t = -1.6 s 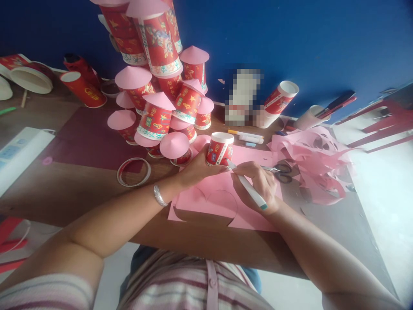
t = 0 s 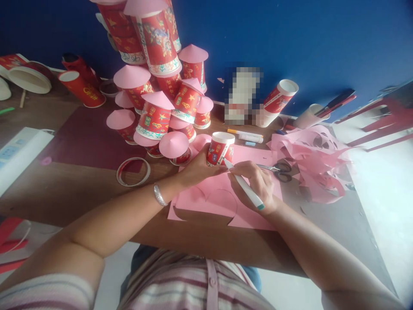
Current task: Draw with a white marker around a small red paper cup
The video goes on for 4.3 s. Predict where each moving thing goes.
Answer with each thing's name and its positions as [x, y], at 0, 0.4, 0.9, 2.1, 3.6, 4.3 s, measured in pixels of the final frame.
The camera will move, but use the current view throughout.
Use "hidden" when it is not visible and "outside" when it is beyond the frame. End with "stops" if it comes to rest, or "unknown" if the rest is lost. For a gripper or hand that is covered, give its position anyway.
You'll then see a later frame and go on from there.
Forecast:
white marker with teal end: [246, 187] [245, 187] [244, 188] [250, 193] [244, 174] [246, 191]

